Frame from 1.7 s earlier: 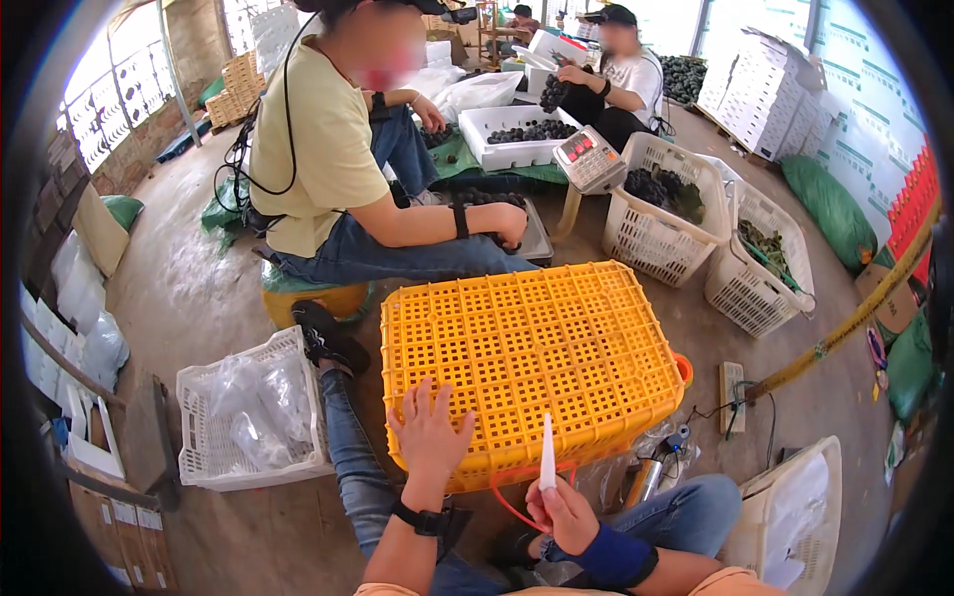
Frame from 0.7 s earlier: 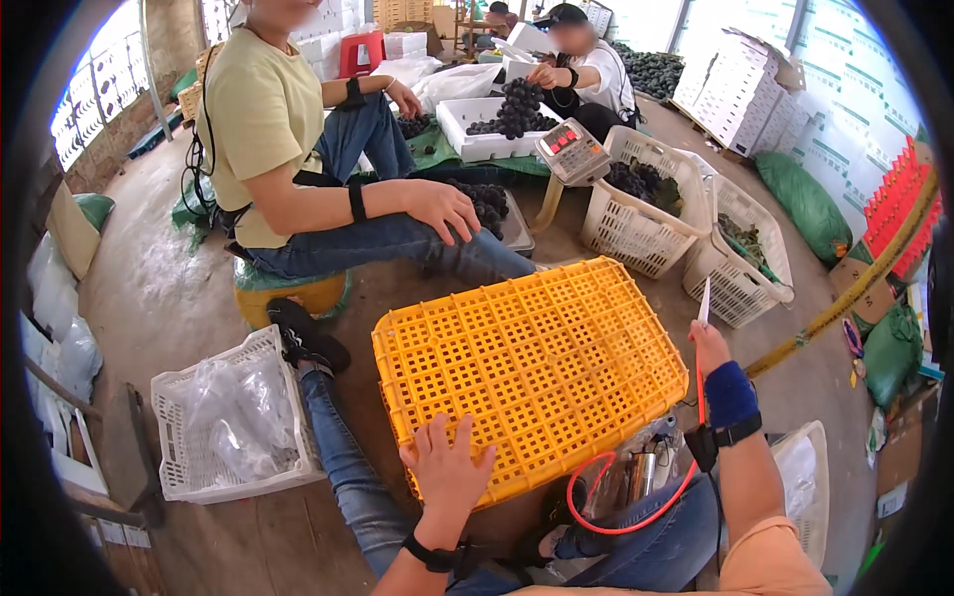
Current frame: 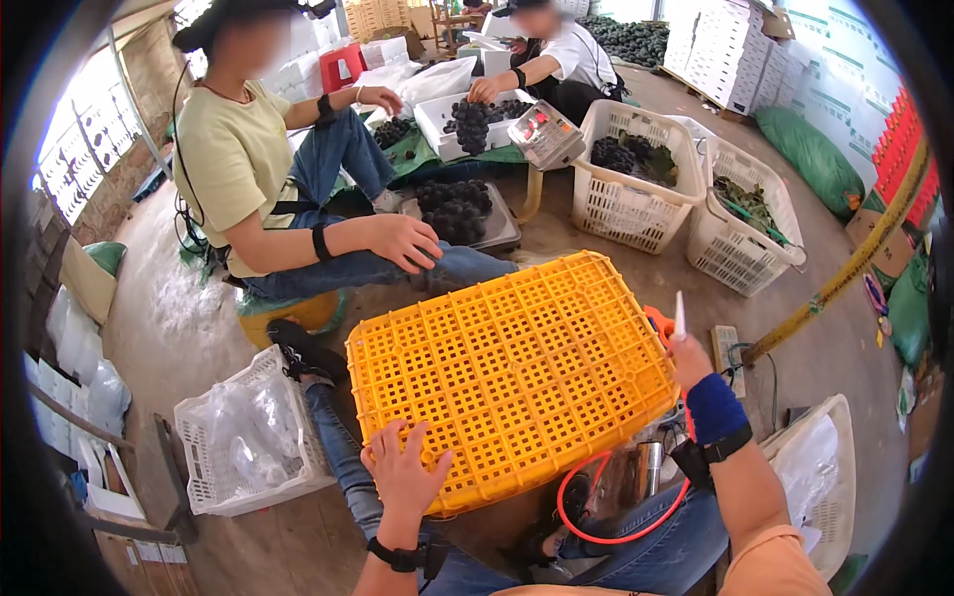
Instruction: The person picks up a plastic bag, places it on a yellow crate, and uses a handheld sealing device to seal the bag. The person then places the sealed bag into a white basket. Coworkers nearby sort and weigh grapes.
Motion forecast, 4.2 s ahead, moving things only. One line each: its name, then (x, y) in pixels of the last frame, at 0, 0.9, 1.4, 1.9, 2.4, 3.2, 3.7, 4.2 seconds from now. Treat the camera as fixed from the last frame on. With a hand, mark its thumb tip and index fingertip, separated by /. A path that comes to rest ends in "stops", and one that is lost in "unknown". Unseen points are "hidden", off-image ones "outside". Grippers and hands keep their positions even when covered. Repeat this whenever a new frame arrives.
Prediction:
white air nozzle with orange hose: (680, 320) (668, 310) (670, 308) (668, 309) (667, 309) (666, 308) (667, 305) (683, 304)

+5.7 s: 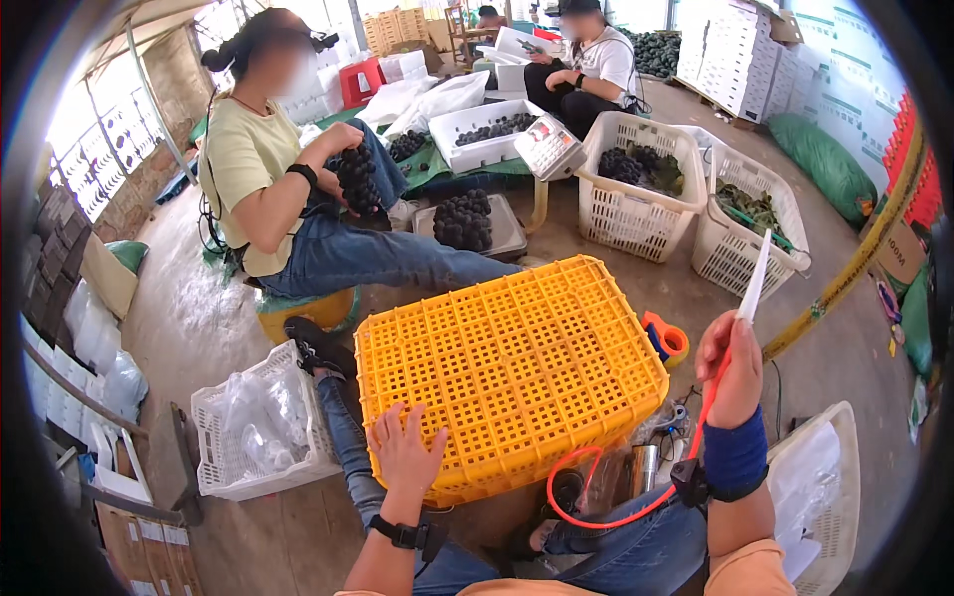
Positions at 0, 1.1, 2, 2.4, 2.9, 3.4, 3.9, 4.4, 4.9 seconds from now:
white air nozzle with orange hose: (753, 286) (734, 285) (728, 286) (726, 286) (724, 286) stops
right hand: (744, 316)/(716, 333) (725, 317)/(705, 335) (721, 318)/(699, 332) (721, 317)/(696, 334) stops

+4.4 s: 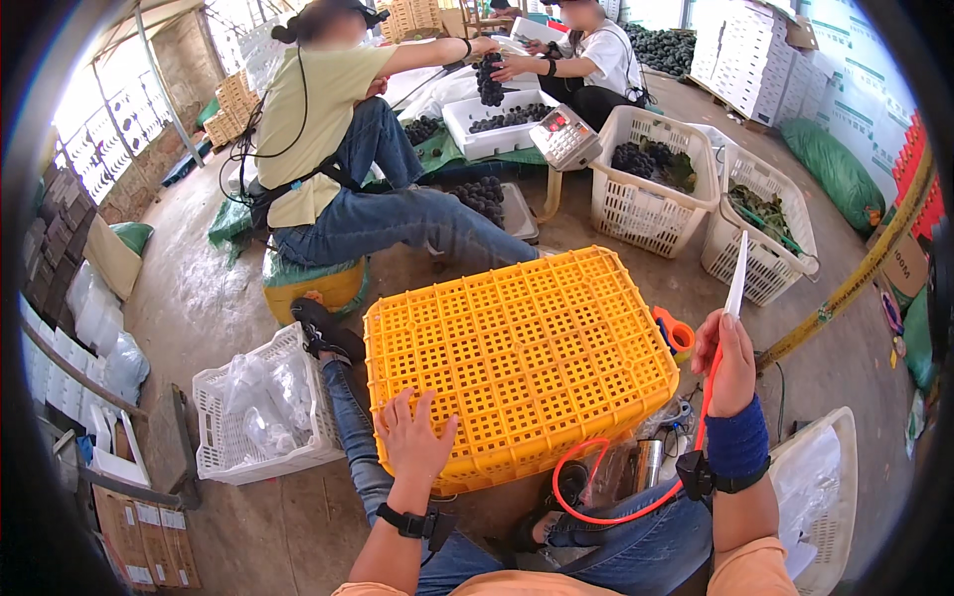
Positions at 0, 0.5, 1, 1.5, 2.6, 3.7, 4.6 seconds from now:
left hand: (450, 421)/(428, 396) (451, 420)/(428, 395) (451, 420)/(428, 395) (452, 420)/(428, 396) (452, 420)/(429, 395) (454, 591)/outside (395, 569)/outside

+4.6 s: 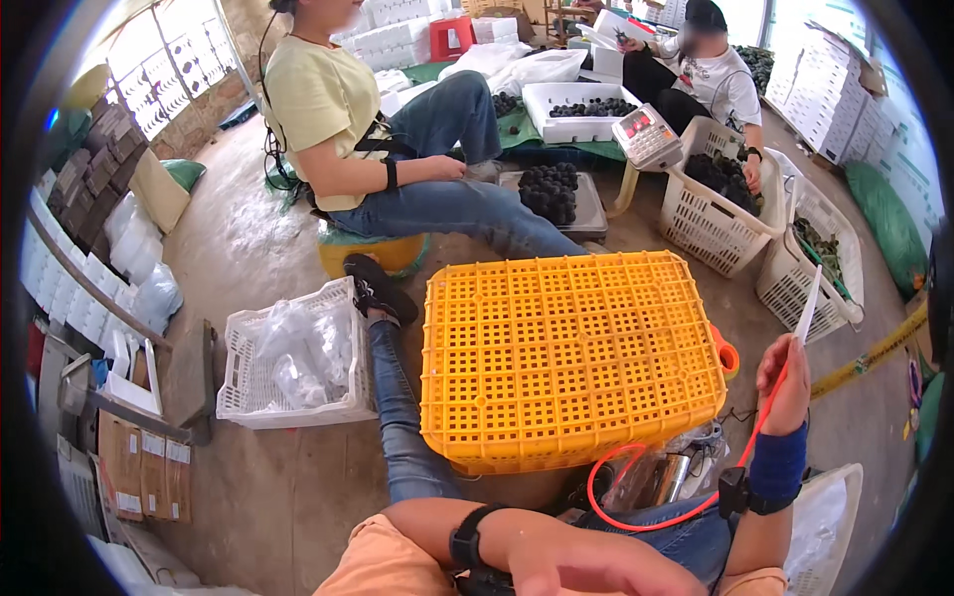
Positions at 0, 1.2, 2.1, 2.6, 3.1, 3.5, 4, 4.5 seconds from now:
white air nozzle with orange hose: (806, 311) (714, 340) (749, 322) stops
left hand: (467, 563)/outside (491, 400)/(474, 366) stops
right hand: (796, 338)/(775, 350) (705, 352)/(696, 367) (740, 338)/(726, 352) stops

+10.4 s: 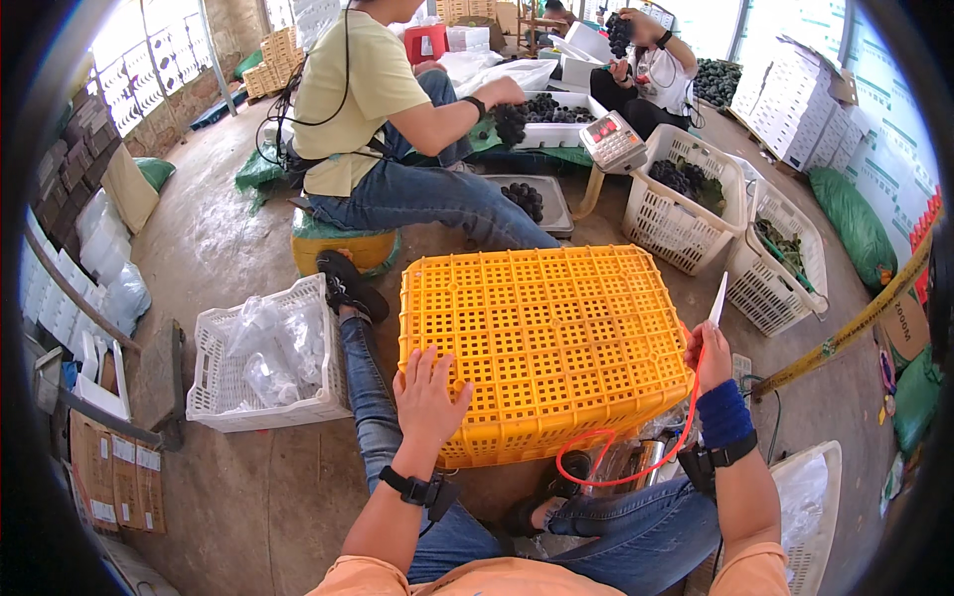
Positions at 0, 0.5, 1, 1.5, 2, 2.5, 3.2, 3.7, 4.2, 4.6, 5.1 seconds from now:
white air nozzle with orange hose: (718, 302) (714, 306) (711, 310) (715, 308) (715, 314) (707, 322) (697, 318) stops
right hand: (710, 320)/(696, 336) (706, 322)/(693, 339) (702, 325)/(690, 342) (707, 324)/(694, 340) (704, 326)/(690, 338) (694, 330)/(682, 347) (685, 328)/(676, 344) (686, 328)/(673, 347) (684, 329)/(676, 350) stops

